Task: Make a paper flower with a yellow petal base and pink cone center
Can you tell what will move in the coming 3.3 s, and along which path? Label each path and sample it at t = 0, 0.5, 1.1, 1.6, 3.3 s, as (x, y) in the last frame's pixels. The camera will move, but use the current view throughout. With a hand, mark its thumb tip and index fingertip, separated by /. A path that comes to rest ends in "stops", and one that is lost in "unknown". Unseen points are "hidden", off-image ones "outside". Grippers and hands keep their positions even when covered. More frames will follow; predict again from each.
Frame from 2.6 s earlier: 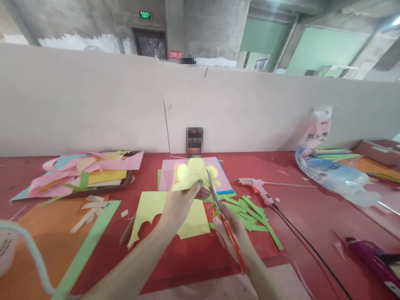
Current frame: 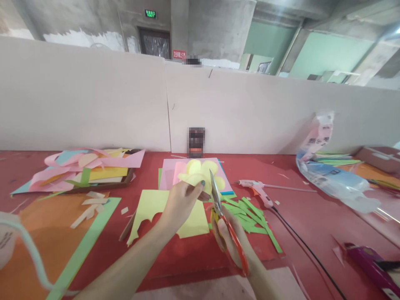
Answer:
left hand: (205, 182)/(209, 191) (202, 180)/(204, 188) (200, 179)/(202, 187) (198, 178)/(203, 182) (204, 185)/(198, 196)

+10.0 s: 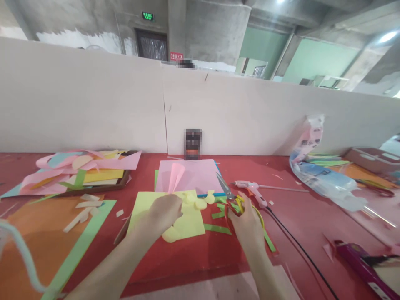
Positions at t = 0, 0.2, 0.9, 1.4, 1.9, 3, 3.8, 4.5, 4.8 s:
red and yellow handled scissors: (234, 201) (235, 201) (222, 198) stops
yellow paper flower: (198, 200) (198, 200) (202, 190) (210, 205) (209, 204) (209, 199) (210, 200) (211, 195) (211, 194)
left hand: (177, 213)/(178, 218) (185, 200)/(194, 194) (189, 185)/(190, 188) (198, 194)/(200, 198) (200, 188)/(197, 194) (199, 192)/(188, 198) (201, 194)/(193, 200) (200, 189)/(191, 197) (201, 188)/(191, 197)
right hand: (232, 206)/(240, 193) (234, 206)/(239, 195) (238, 207)/(232, 203) (230, 199)/(224, 196) (225, 202)/(221, 206) (225, 203)/(224, 207) (225, 201)/(229, 214) (226, 201)/(233, 216) (226, 202)/(234, 217)

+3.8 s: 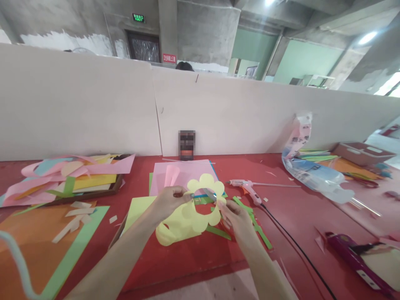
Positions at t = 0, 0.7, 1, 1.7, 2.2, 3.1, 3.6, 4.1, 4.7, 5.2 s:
left hand: (195, 195)/(187, 202) (193, 190)/(186, 198) (194, 189)/(186, 199) (195, 189)/(189, 198) (194, 189)/(186, 200) (193, 191)/(187, 199) (194, 193)/(188, 200) (191, 191)/(192, 189) (192, 198)/(193, 186) (193, 200)/(187, 203)
right hand: (219, 201)/(224, 213) (220, 201)/(228, 216) (220, 201)/(229, 216) (220, 201)/(229, 217) (222, 199)/(230, 218) (221, 200)/(224, 212) (226, 200)/(218, 208) (219, 202)/(219, 198) (219, 202)/(215, 199) (217, 203)/(214, 204)

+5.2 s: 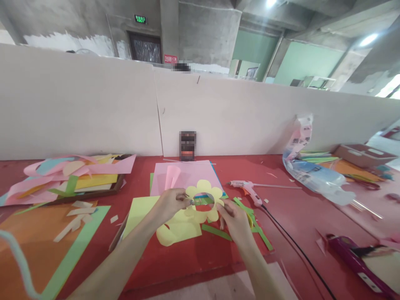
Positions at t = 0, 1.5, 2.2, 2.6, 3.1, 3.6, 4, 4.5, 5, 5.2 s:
yellow paper flower: (204, 202) (204, 201) (204, 200) (203, 202) (204, 204) (205, 202) (206, 203) (205, 204) (208, 202) (213, 199)
pink paper cone: (173, 177) (173, 177) (173, 177) (173, 177) (173, 177) (173, 177) (173, 175) (173, 178) (179, 185) (168, 206)
left hand: (194, 201)/(188, 204) (193, 197)/(191, 201) (191, 197)/(191, 200) (193, 197)/(187, 202) (196, 198)/(188, 204) (194, 194)/(192, 201) (168, 184)/(174, 183) (165, 199)/(164, 202) (164, 174)/(163, 180) (165, 173)/(167, 178)
right hand: (218, 203)/(214, 205) (220, 203)/(219, 211) (220, 203)/(218, 208) (220, 203)/(217, 210) (218, 204)/(220, 216) (223, 201)/(219, 203) (222, 202)/(219, 208) (220, 203)/(218, 209) (222, 201)/(219, 207) (225, 200)/(222, 204)

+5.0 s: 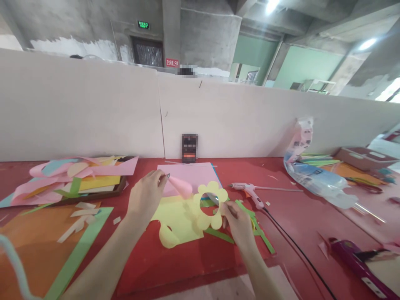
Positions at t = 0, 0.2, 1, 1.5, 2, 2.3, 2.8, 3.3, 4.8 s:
yellow paper flower: (209, 204) (215, 201) (222, 197) (221, 197) (225, 194) (232, 194) (223, 196) (213, 202) (195, 233)
pink paper cone: (182, 187) (172, 208) (192, 222) (191, 222) (199, 216) (200, 215) (195, 219) stops
left hand: (167, 176)/(166, 182) (168, 175)/(169, 180) (191, 189)/(200, 192) (196, 201)/(199, 203) (200, 197)/(202, 200) (202, 200)/(207, 198) (201, 198)/(203, 202) (193, 184)/(195, 197) (182, 218)/(183, 207)
right hand: (224, 203)/(220, 209) (227, 202)/(224, 206) (236, 200)/(232, 204) (234, 200)/(230, 203) (238, 200)/(237, 197) (241, 202)/(239, 199) (237, 204)/(235, 201) (229, 206)/(226, 205) (212, 218)/(213, 219)

